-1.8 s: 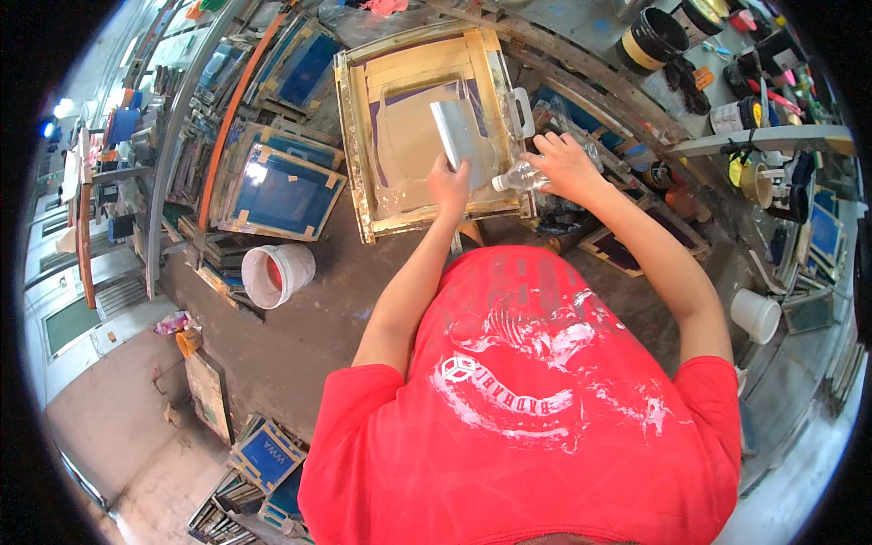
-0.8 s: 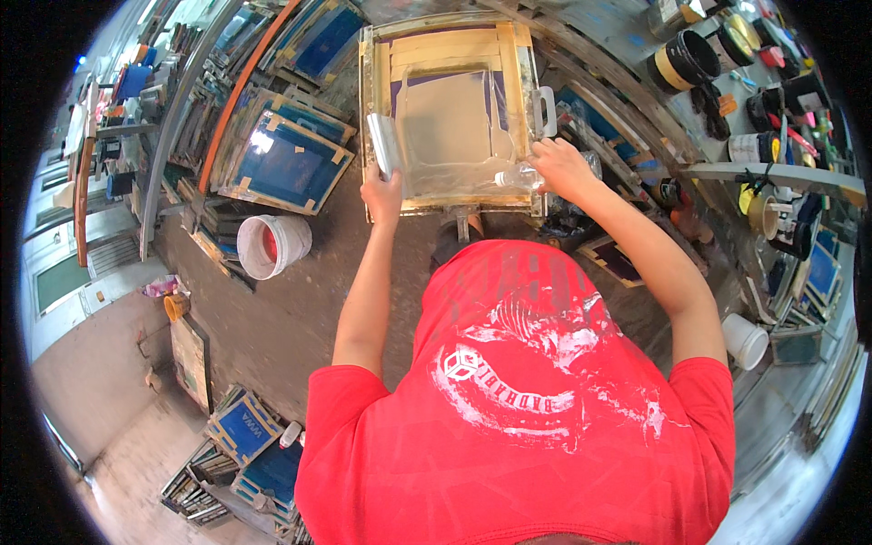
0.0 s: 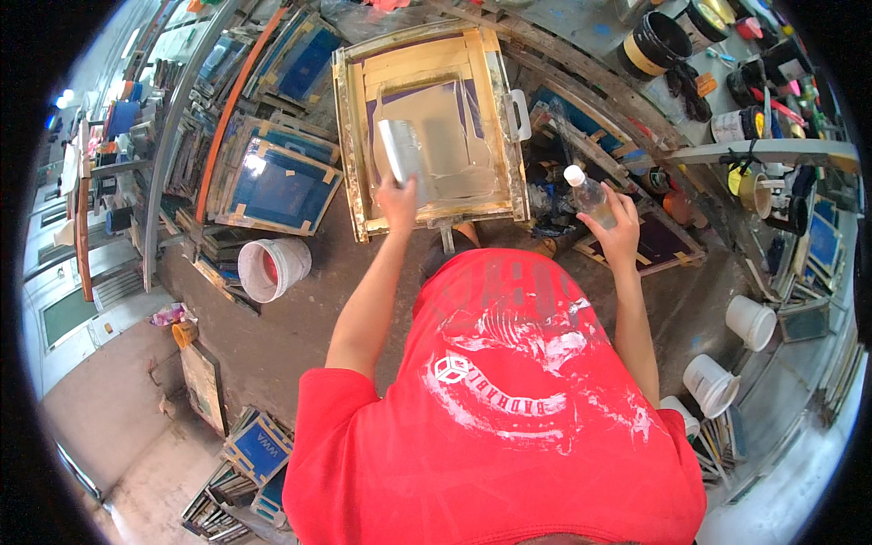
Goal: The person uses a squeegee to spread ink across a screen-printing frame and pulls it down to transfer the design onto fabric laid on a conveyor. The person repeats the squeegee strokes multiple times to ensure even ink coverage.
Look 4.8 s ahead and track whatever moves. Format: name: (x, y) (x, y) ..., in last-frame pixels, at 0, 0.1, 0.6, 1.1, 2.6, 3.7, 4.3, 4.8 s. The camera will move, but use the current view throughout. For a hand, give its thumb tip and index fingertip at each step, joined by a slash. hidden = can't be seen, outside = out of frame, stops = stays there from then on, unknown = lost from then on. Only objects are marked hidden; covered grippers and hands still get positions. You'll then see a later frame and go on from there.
metal-handled squeegee: (403, 154) (382, 156) (459, 147) (443, 139) (469, 146) (347, 172) (425, 136) (393, 152)
clear plastic bottle with white cap: (591, 199) (597, 207) (602, 214) (606, 222) (594, 204) (483, 173) (526, 152) (589, 129)
left hand: (412, 177)/(401, 173) (398, 178)/(389, 174) (471, 168)/(455, 163) (439, 166)/(428, 151) (469, 169)/(463, 163) (356, 186)/(347, 178) (432, 158)/(423, 151) (394, 180)/(387, 167)
right hand: (583, 215)/(603, 185) (587, 223)/(608, 193) (591, 230)/(615, 199) (594, 238)/(619, 210) (585, 222)/(607, 190) (472, 188)/(466, 178) (533, 174)/(533, 133) (581, 145)/(602, 112)

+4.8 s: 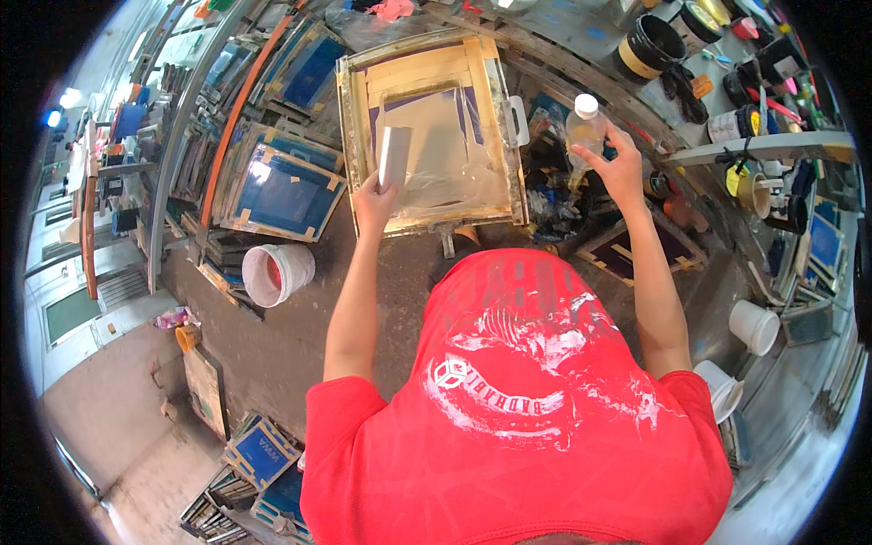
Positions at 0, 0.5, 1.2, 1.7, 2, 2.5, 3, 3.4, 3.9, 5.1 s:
metal-handled squeegee: (394, 158) (452, 207) (452, 141) (378, 160) (361, 169) (423, 143) (448, 205) (375, 170) (369, 180) outside
clear plastic bottle with white cap: (585, 132) (585, 148) (604, 184) (519, 183) (475, 180) (523, 141) (581, 8) (590, 7) outside outside
screen-printing frame: (431, 132) (431, 132) (431, 132) (431, 132) (431, 132) (431, 132) (431, 132) (431, 132) (418, 131) outside
left hand: (395, 185)/(389, 173) (424, 218)/(434, 197) (463, 162)/(457, 156) (383, 178)/(375, 174) (368, 187)/(359, 178) (418, 170)/(411, 161) (421, 219)/(432, 200) (373, 178)/(371, 188) (357, 181)/(366, 190) (221, 3)/(239, 4)
right hand: (577, 148)/(597, 115) (577, 160)/(596, 131) (592, 193)/(612, 167) (511, 200)/(505, 175) (476, 199)/(468, 177) (533, 162)/(529, 121) (569, 13)/(600, 7) (592, 17)/(632, 19) (512, 102)/(517, 93) outside

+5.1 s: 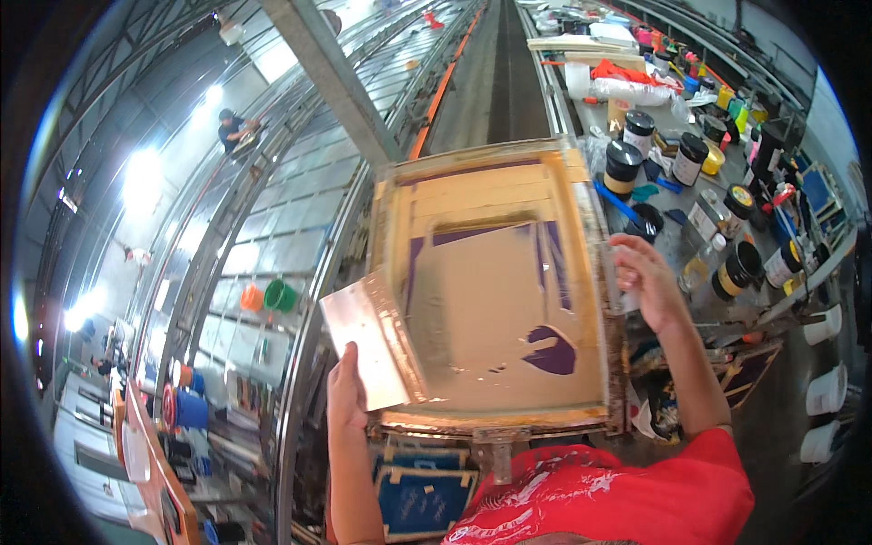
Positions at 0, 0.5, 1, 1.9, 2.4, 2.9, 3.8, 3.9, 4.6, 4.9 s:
metal-handled squeegee: (373, 341) (455, 148) (452, 88) (408, 67) (428, 39) (445, 26) (469, 8) (470, 8) (474, 3) outside
screen-printing frame: (493, 289) (515, 146) (500, 73) (444, 33) (461, 15) (476, 6) outside outside outside outside
left hand: (349, 346)/(367, 344) (439, 144)/(452, 162) (439, 84)/(449, 98) (400, 65)/(405, 72) (420, 36)/(422, 43) (440, 23)/(442, 30) (465, 6)/(466, 11) (465, 6)/(467, 11) (470, 1)/(471, 5) outside
right hand: (623, 250)/(613, 240) (649, 158)/(642, 131) (602, 68)/(601, 70) (480, 21)/(480, 23) (489, 11)/(489, 13) (497, 2)/(498, 3) outside outside stops

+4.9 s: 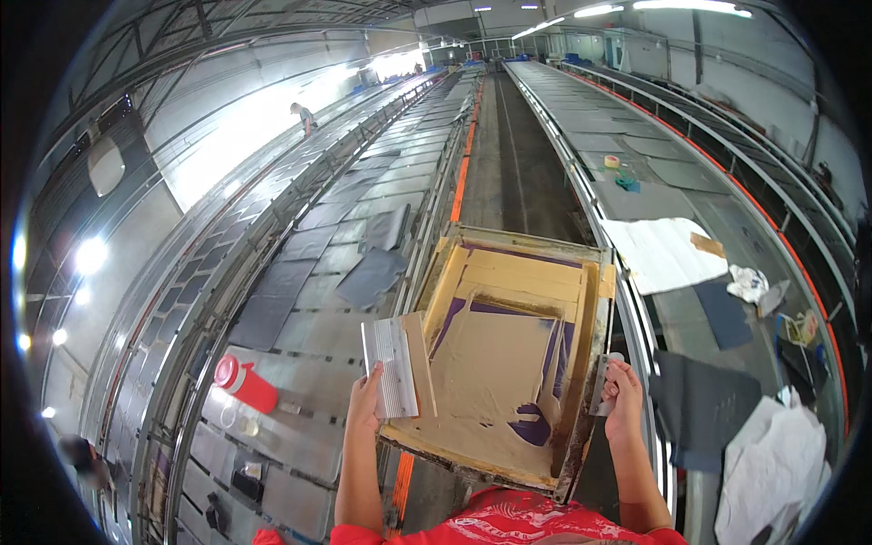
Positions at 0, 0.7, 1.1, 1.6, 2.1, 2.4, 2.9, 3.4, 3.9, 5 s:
metal-handled squeegee: (396, 367) (433, 251) (452, 199) (456, 160) (471, 128) (515, 114) (582, 138) (579, 146) (589, 142) (593, 141)
screen-printing frame: (501, 357) (505, 221) (511, 179) (512, 145) (522, 124) (553, 119) (598, 148) (603, 177) (606, 207) (609, 212)
left hand: (378, 364)/(387, 371) (422, 245)/(427, 257) (443, 193)/(446, 204) (452, 155)/(451, 167) (468, 120)/(466, 131) (511, 108)/(512, 116) (579, 131)/(580, 140) (578, 139)/(577, 148) (585, 138)/(582, 145) (584, 138)/(589, 143)
right hand: (615, 365)/(613, 365) (571, 206)/(571, 208) (566, 171)/(566, 173) (552, 141)/(551, 142) (552, 119)/(552, 121) (575, 126)/(577, 128) (619, 161)/(622, 163) (616, 177)/(621, 182) (624, 188)/(620, 195) (625, 188)/(619, 188)

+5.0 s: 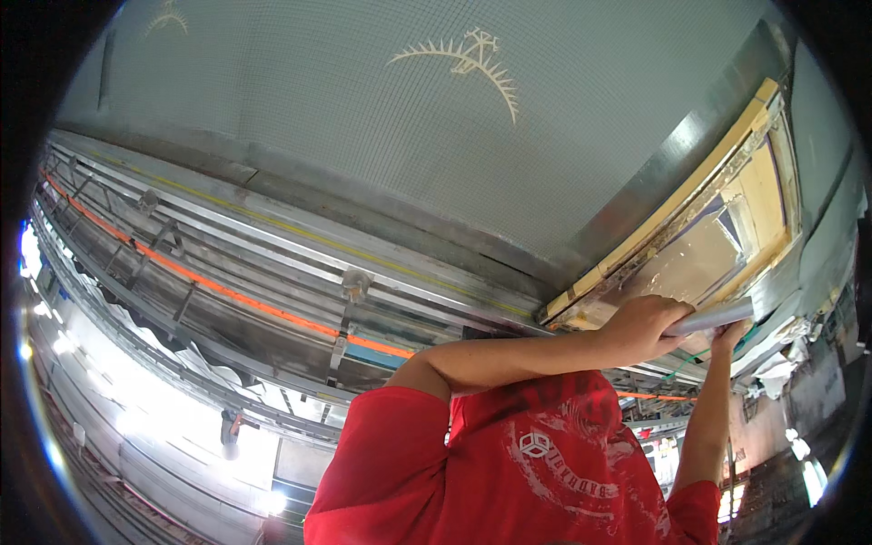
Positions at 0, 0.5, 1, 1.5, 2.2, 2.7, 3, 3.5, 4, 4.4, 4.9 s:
metal-handled squeegee: (708, 316) (672, 313) (653, 303) (633, 311) (670, 301) (650, 322) (633, 329) (646, 318) (677, 299) (671, 301) (668, 317)
screen-printing frame: (695, 238) (671, 204) (672, 225) (687, 242) (692, 255) stops
left hand: (680, 342)/(688, 312) (638, 337)/(645, 315) (626, 320)/(636, 293) (608, 318)/(632, 312) (674, 291)/(682, 294) (648, 318)/(658, 315) (618, 331)/(635, 324) (627, 325)/(642, 316) (660, 303)/(679, 296) (666, 295)/(677, 297) (673, 307)/(677, 315)
right hand: (745, 311)/(736, 312) (736, 296)/(736, 287) (725, 279)/(736, 269) stops

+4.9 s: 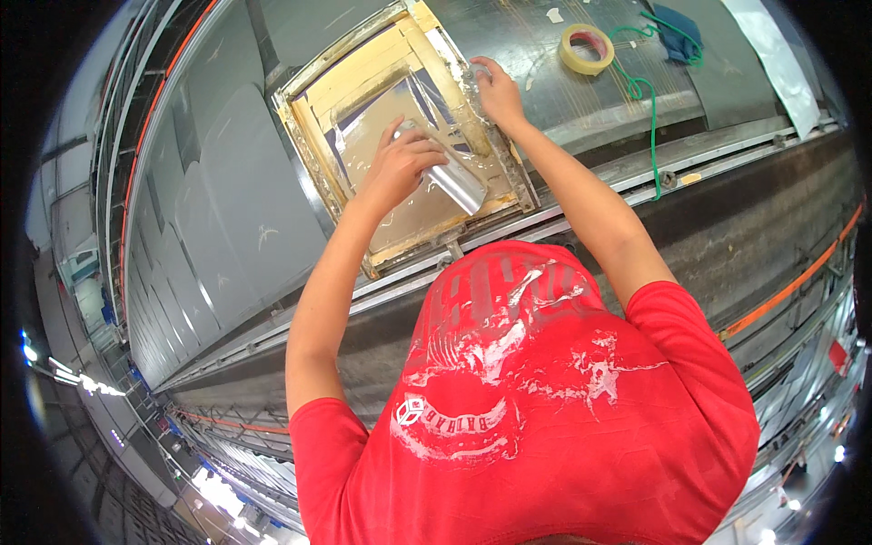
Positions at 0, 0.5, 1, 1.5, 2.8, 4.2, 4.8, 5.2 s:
metal-handled squeegee: (447, 170) (472, 161) (405, 198) (434, 190) (388, 187) (451, 201) (408, 209) (406, 206)
left hand: (424, 165)/(442, 160) (452, 153)/(473, 152) (385, 188)/(403, 183) (418, 222)/(424, 199) (399, 203)/(392, 200) (431, 226)/(441, 198) (397, 244)/(396, 218) (384, 234)/(381, 212)

